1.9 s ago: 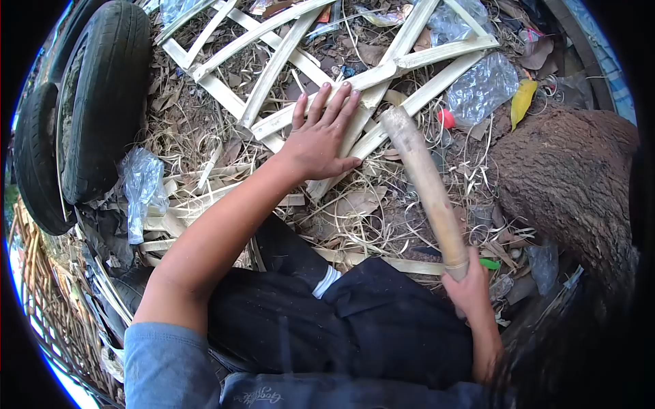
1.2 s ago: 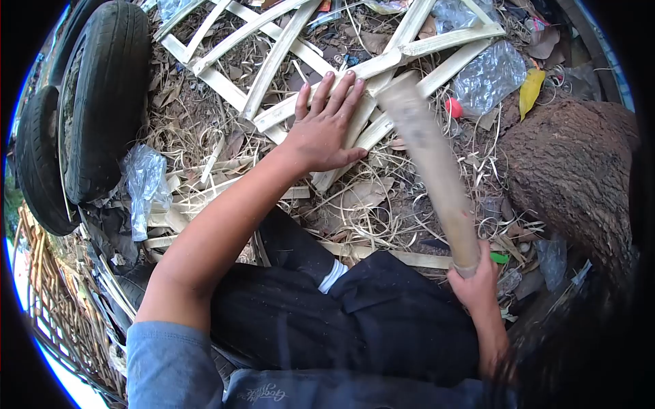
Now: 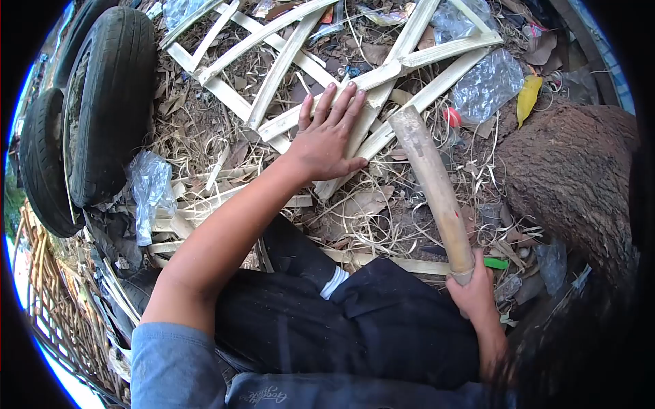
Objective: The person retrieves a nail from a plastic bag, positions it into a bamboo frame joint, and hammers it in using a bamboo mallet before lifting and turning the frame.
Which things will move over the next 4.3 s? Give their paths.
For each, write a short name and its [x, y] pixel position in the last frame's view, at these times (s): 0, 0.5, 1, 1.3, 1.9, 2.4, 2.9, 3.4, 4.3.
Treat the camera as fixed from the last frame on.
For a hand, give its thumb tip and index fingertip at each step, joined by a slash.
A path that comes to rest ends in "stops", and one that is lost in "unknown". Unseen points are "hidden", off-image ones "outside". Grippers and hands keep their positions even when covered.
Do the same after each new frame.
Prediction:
thick bamboo tube mallet: [438, 192] [494, 165] [441, 189] [441, 190] [462, 176] [446, 183] [438, 187] [458, 174] [425, 195]
right hand: [458, 276]/[474, 253] [467, 276]/[491, 247] [461, 277]/[477, 252] [459, 274]/[475, 250] [458, 281]/[478, 251] [457, 271]/[474, 247] [461, 266]/[478, 240] [464, 267]/[487, 241] [455, 270]/[474, 243]

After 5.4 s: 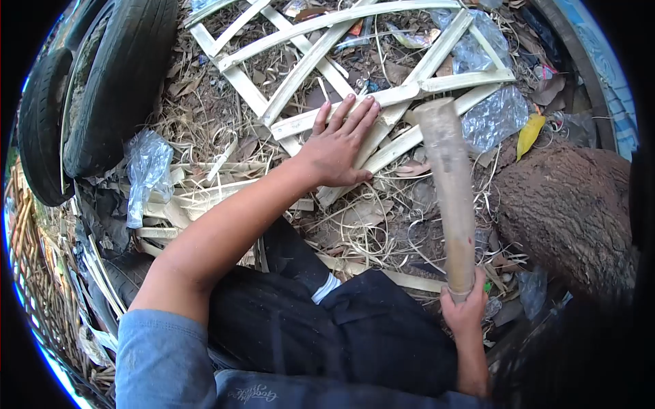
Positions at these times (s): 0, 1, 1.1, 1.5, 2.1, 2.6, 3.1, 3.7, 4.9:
thick bamboo tube mallet: [454, 199] [479, 193] [448, 202] [492, 195] [541, 204] [506, 190] [521, 200] [460, 198] [474, 189]
right hand: [445, 288]/[469, 264] [444, 288]/[464, 268] [446, 287]/[464, 268] [442, 294]/[465, 271] [465, 285]/[489, 268] [444, 292]/[475, 269] [445, 285]/[469, 264] [445, 289]/[468, 265] [461, 274]/[480, 254]

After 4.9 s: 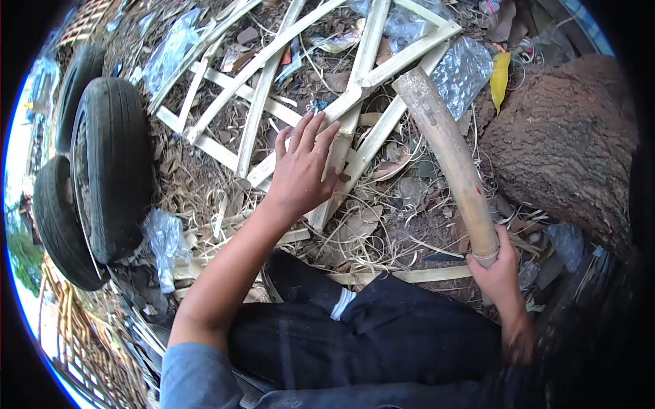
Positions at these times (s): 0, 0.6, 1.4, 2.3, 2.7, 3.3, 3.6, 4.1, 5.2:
thick bamboo tube mallet: [456, 164] [431, 175] [432, 175] [428, 189] [424, 196] [434, 191] [457, 175] [431, 186] [456, 181]
left hand: [332, 172]/[333, 122] [319, 148]/[334, 108] [325, 145]/[325, 110] [326, 144]/[313, 116] [324, 145]/[314, 114] [317, 145]/[304, 125] [323, 145]/[303, 128] stops
right hand: [470, 256]/[485, 229] [465, 260]/[477, 228] [465, 259]/[478, 228] [463, 263]/[474, 233] [460, 264]/[471, 233] [455, 264]/[469, 239] [464, 254]/[477, 234] [455, 258]/[468, 235] [450, 260]/[464, 237]

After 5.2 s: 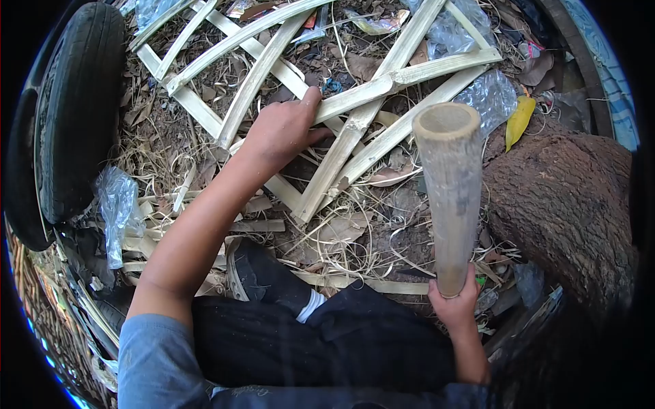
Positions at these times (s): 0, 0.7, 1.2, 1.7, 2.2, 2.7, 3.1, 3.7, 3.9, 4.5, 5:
thick bamboo tube mallet: [452, 204] [443, 200] [447, 203] [441, 210] [502, 214] [407, 215] [466, 215] [407, 212] [416, 215] [438, 216] [407, 219]
left hand: [325, 132]/[310, 102] [324, 132]/[310, 105] [329, 133]/[313, 104] [328, 134]/[310, 107] [329, 133]/[311, 107] [329, 133]/[311, 109] [324, 140]/[310, 107] [322, 144]/[313, 106] [323, 140]/[314, 100] [324, 146]/[311, 108] [325, 146]/[311, 110]
right hand: [430, 281]/[448, 261] [429, 286]/[450, 265] [428, 285]/[447, 265] [426, 286]/[445, 267] [433, 289]/[453, 269] [428, 289]/[447, 268] [431, 289]/[450, 266] [425, 299]/[447, 274] [427, 289]/[448, 265] [429, 296]/[447, 276] [430, 295]/[449, 272]

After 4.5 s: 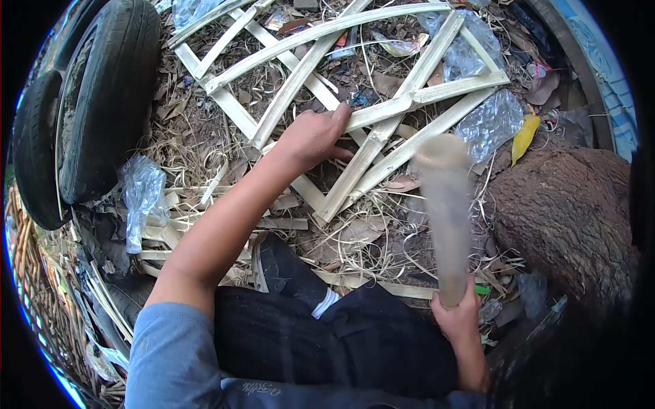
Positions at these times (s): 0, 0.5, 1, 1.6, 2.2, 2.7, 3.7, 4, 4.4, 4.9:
thick bamboo tube mallet: [448, 223] [420, 225] [435, 218] [439, 215] [445, 209] [478, 210] [499, 234] [513, 242] [449, 216] [441, 220]
right hand: [437, 297]/[455, 279] [438, 297]/[456, 275] [439, 287]/[457, 268] [439, 290]/[456, 268] [434, 295]/[454, 273] [447, 300]/[472, 277] [436, 299]/[457, 276] stops

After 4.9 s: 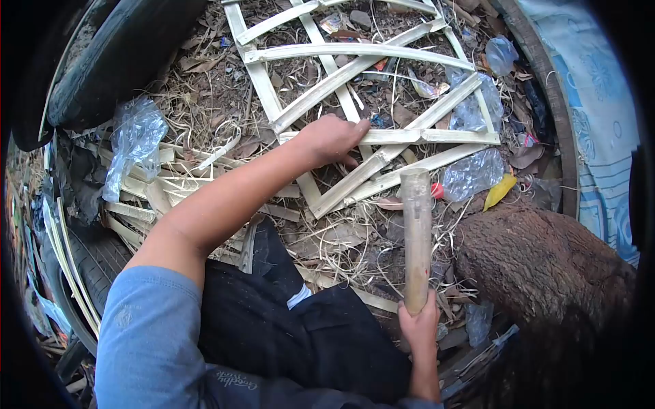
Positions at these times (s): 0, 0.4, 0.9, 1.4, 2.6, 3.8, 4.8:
thick bamboo tube mallet: [417, 241] [448, 279] [420, 314] stops
bamboo lattice frame: [358, 92] [358, 92] [358, 92] [358, 92] [358, 92] [372, 80] [310, 219]
left hand: [354, 162]/[354, 132] [346, 178]/[384, 120] [215, 354]/[193, 341] unknown
right hand: [404, 304]/[421, 291] [431, 309]/[449, 303] outside outside unknown

